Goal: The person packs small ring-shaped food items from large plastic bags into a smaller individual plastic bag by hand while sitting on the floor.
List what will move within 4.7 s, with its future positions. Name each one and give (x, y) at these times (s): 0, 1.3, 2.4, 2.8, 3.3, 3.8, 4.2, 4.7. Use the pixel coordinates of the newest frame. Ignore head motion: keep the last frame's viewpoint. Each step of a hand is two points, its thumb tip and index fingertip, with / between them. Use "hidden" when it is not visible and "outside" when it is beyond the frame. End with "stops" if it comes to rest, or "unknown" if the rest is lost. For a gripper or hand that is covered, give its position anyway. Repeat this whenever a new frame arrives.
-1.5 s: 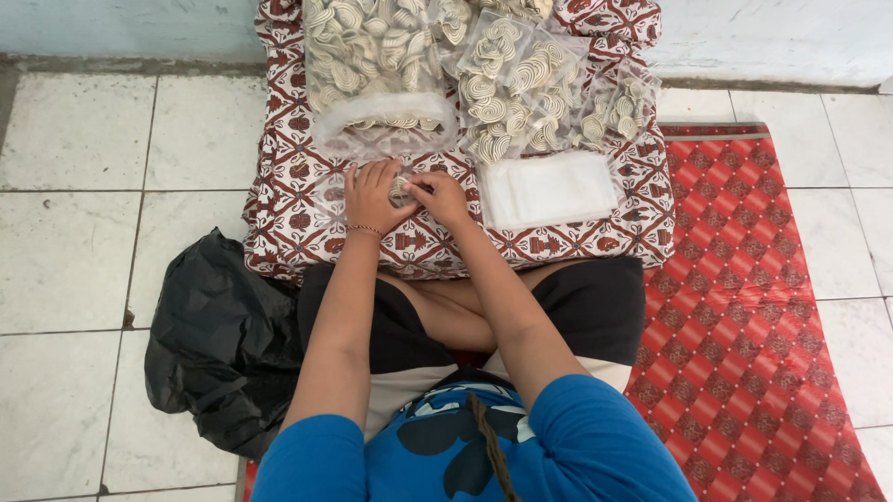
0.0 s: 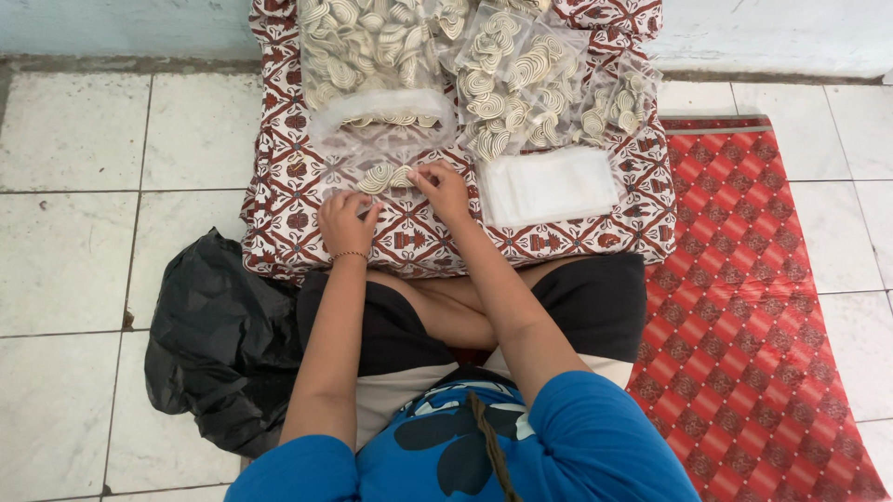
small clear plastic bag of spiral crackers: (377, 180) (376, 181) (372, 179) (382, 180) (356, 160) (398, 158) (388, 175) (381, 179)
left hand: (381, 207)/(368, 204) (382, 207)/(363, 183) (386, 208)/(356, 177) (377, 202)/(374, 180) (351, 191)/(348, 177) (383, 180)/(378, 160) (397, 193)/(392, 183) (409, 194)/(392, 187)
right hand: (411, 177)/(415, 173) (413, 182)/(404, 177) (400, 189)/(399, 189) (416, 177)/(413, 188) (432, 167)/(421, 167) (431, 169)/(421, 165) (419, 178)/(411, 181) (415, 177)/(409, 179)

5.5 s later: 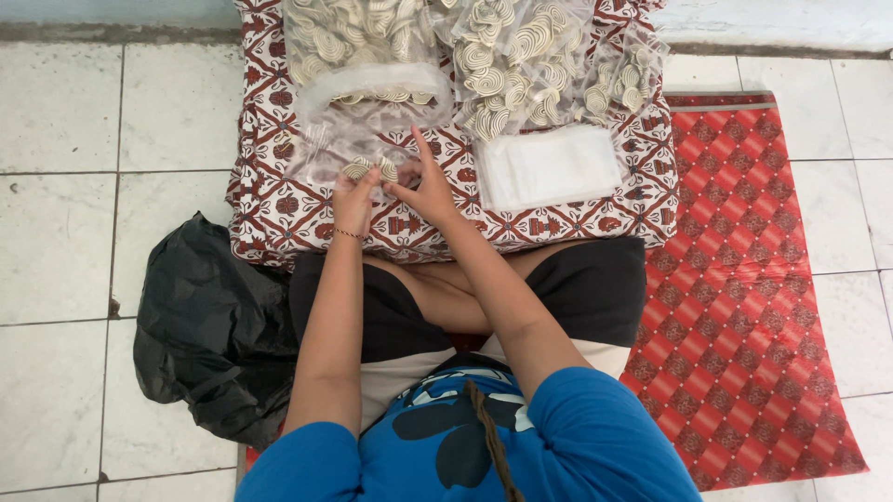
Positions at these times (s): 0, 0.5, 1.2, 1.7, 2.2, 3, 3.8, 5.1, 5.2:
left hand: (382, 174)/(369, 168) (370, 164)/(357, 155) (348, 162)/(348, 154) (361, 161)/(363, 162) (392, 174)/(372, 157) (388, 180)/(367, 184) (386, 175)/(366, 183) (381, 178)/(372, 187) (379, 177)/(370, 187)
right hand: (386, 188)/(415, 127) (387, 182)/(406, 133) (403, 165)/(397, 164) (397, 171)/(398, 170) (409, 158)/(406, 152) (375, 115)/(361, 105) (402, 129)/(401, 121) (388, 130)/(379, 133) (388, 131)/(371, 124)

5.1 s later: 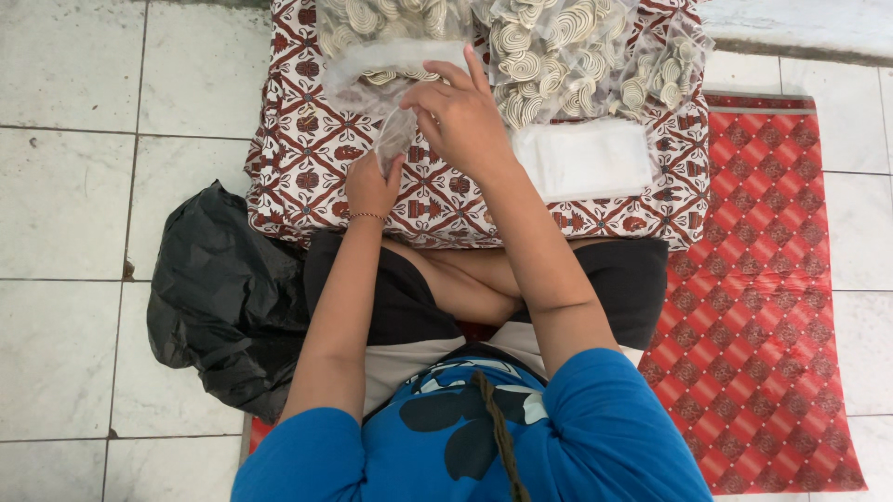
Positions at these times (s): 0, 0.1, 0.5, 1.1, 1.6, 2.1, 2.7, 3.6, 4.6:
small clear plastic bag of spiral crackers: (393, 137) (393, 135) (390, 134) (401, 129) (414, 137) (404, 139) stops
left hand: (402, 156)/(392, 165) (400, 155)/(389, 165) (410, 164)/(391, 166) (393, 153)/(383, 143) (382, 162)/(396, 132) (349, 170)/(363, 172) (375, 169)/(341, 146) (368, 163)/(350, 145) (364, 165)/(355, 159)
right hand: (417, 106)/(407, 109) (416, 107)/(400, 99) (415, 133)/(405, 116) (424, 131)/(420, 120) (457, 150)/(453, 141) (465, 157)/(460, 147) (452, 159)/(455, 151) (456, 160)/(463, 158) (455, 161)/(462, 159)

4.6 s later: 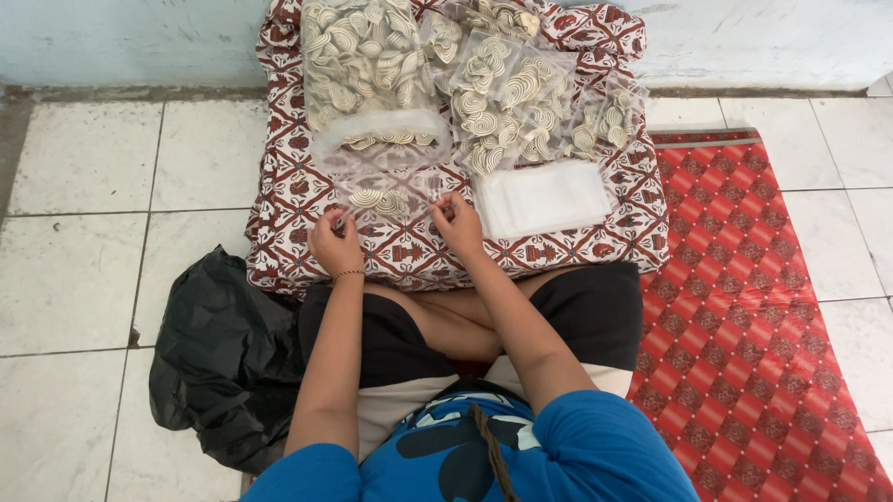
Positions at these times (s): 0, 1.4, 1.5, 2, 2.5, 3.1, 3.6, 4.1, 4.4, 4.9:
small clear plastic bag of spiral crackers: (386, 199) (393, 205) (393, 203) (391, 205) (392, 210) (379, 219) (388, 226) (384, 225) (374, 216) (374, 207)
left hand: (351, 222)/(342, 216) (352, 220)/(351, 221) (352, 219)/(349, 219) (350, 223)/(348, 225) (358, 220)/(349, 216) (342, 232)/(335, 233) (401, 251)/(363, 207) (421, 254)/(403, 199) (409, 231)/(399, 188) (416, 223)/(394, 180)
right hand: (431, 211)/(437, 208) (431, 208)/(431, 212) (431, 205)/(432, 209) (433, 202)/(426, 200) (427, 214)/(423, 216) (415, 222)/(404, 219) (426, 216)/(410, 234) (407, 250)/(395, 247) (410, 235)/(397, 223) (414, 186)/(417, 189)

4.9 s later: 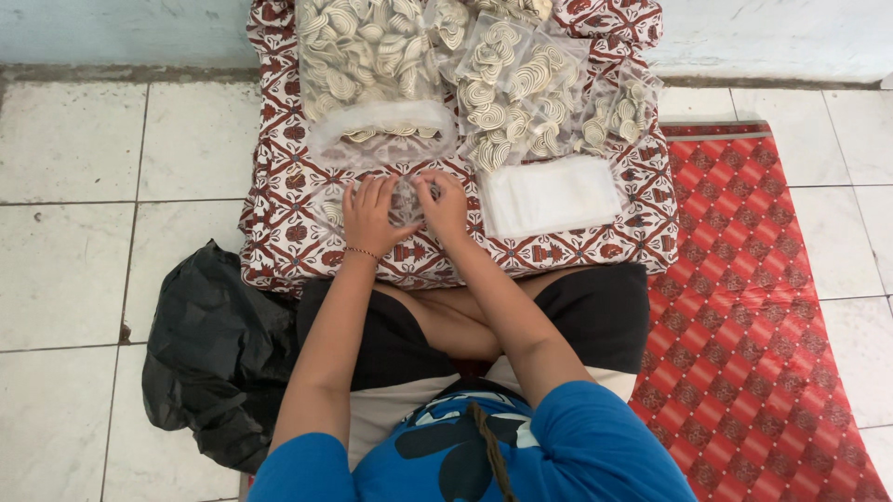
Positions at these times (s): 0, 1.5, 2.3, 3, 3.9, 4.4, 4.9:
right hand: (416, 182)/(418, 186) (422, 166)/(427, 166) (410, 210)/(419, 203) (404, 213)/(405, 213) (371, 158)/(358, 140) (364, 145)/(365, 143) (369, 137)/(372, 138)

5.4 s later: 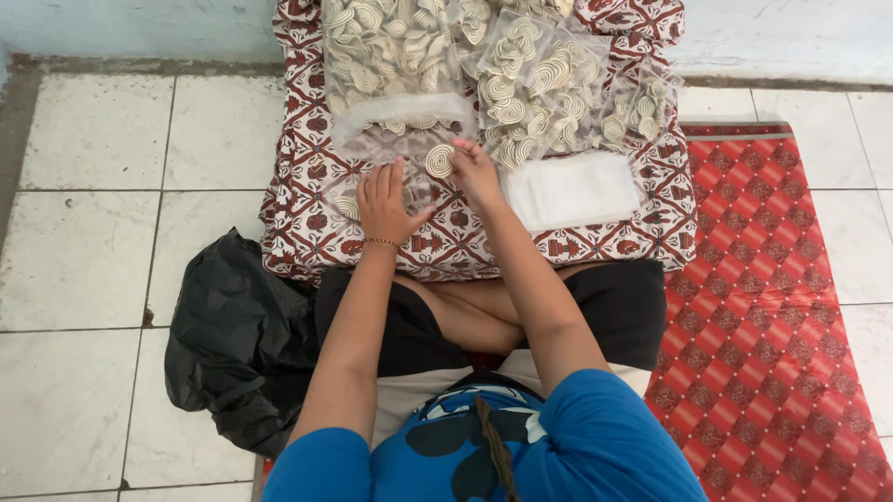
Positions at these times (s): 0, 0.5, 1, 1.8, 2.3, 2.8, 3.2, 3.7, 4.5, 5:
small clear plastic bag of spiral crackers: (382, 201) (385, 198) (386, 197) (382, 197) (382, 198) (382, 198) (379, 197) (381, 199) (383, 199) (411, 183)
round spiral cracker: (440, 160) (426, 191) (424, 188) hidden hidden hidden hidden hidden hidden hidden
left hand: (435, 205)/(400, 159) (435, 210)/(406, 160) (439, 211)/(411, 164) (432, 205)/(409, 164) (429, 204)/(407, 169) (432, 201)/(405, 166) (433, 200)/(396, 168) (431, 199)/(392, 166) (427, 207)/(404, 167) (413, 201)/(393, 170)
right hand: (453, 157)/(455, 144) (436, 188)/(437, 177) (435, 181)/(440, 180) (421, 204)/(419, 196) (439, 158)/(436, 144) (432, 138)/(441, 130) (449, 155)/(441, 145) (433, 185)/(429, 174) (417, 189)/(417, 181) (448, 178)/(440, 169)

